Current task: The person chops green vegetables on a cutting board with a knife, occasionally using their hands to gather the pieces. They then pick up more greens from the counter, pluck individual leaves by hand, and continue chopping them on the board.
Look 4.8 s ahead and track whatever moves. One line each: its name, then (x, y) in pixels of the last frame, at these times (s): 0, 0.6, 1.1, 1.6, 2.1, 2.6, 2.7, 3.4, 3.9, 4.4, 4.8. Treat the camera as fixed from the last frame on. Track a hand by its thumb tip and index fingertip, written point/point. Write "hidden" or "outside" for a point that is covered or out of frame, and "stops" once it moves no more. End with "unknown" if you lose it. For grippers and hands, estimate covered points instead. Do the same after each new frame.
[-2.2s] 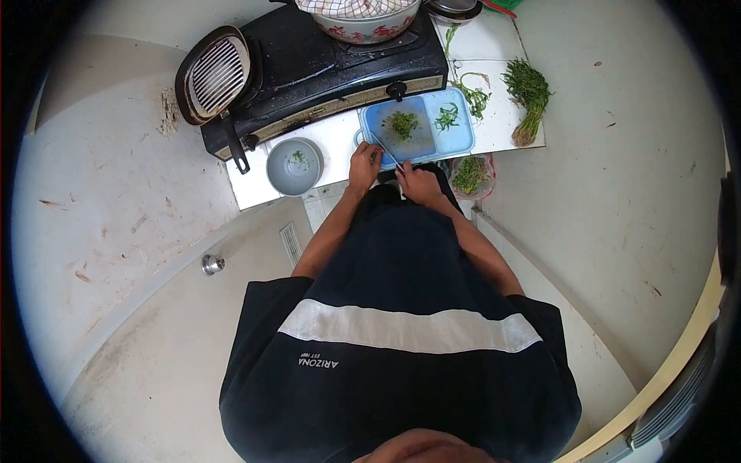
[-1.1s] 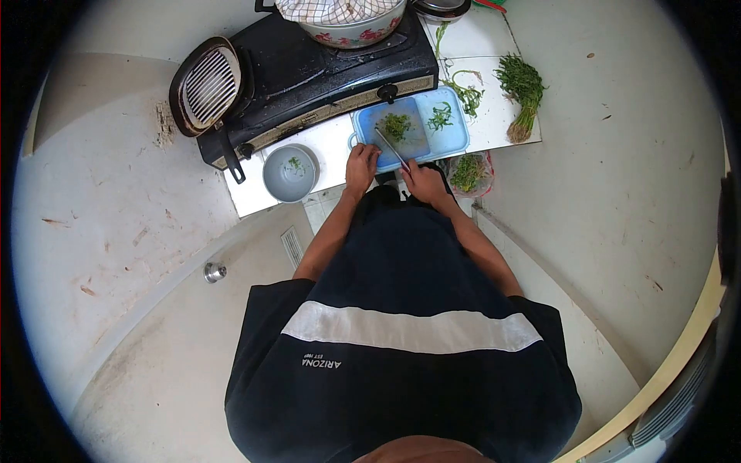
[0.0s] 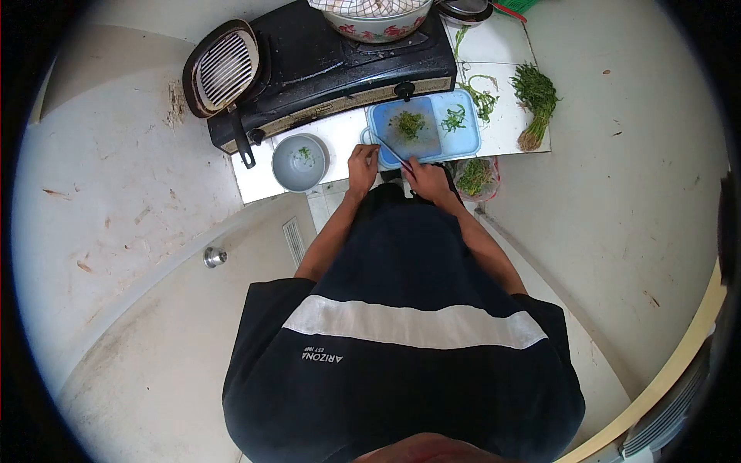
kitchen knife with red handle: (396, 156) (408, 146) (406, 145) (410, 149) stops
left hand: (377, 151)/(379, 147) (389, 143)/(388, 137) (377, 143)/(376, 140) (396, 148)/(396, 145) stops

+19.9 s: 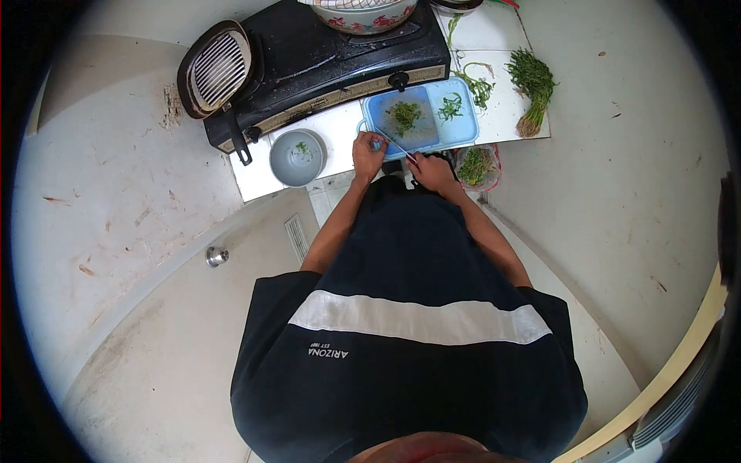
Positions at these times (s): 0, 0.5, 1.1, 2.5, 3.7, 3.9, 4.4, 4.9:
kitchen knife with red handle: (401, 147) (401, 145) (396, 147) (400, 149) (396, 150) (405, 142) (414, 142) (409, 151)
left hand: (385, 143)/(380, 141) (386, 143)/(381, 141) (386, 143)/(380, 141) (386, 144)/(375, 141) (383, 146)/(375, 142) (383, 144)/(376, 143) (400, 148)/(406, 130) (387, 137)/(381, 118)

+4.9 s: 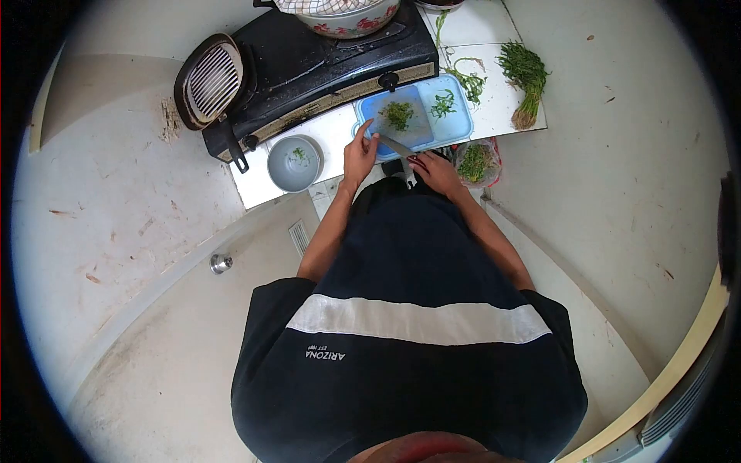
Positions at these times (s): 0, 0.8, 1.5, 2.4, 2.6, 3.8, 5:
kitchen knife with red handle: (403, 150) (423, 134) (473, 153) (470, 154) (471, 153) (474, 150) (470, 141)
left hand: (379, 138)/(373, 120) (380, 138)/(377, 129) (441, 116)/(440, 109) (435, 106)/(433, 103) (431, 103)/(428, 102) stops
right hand: (413, 165)/(417, 159) (428, 149)/(434, 152) (473, 165)/(472, 171) (467, 165)/(466, 170) (469, 165)/(468, 171) (472, 160)/(470, 167) (468, 152)/(469, 157)

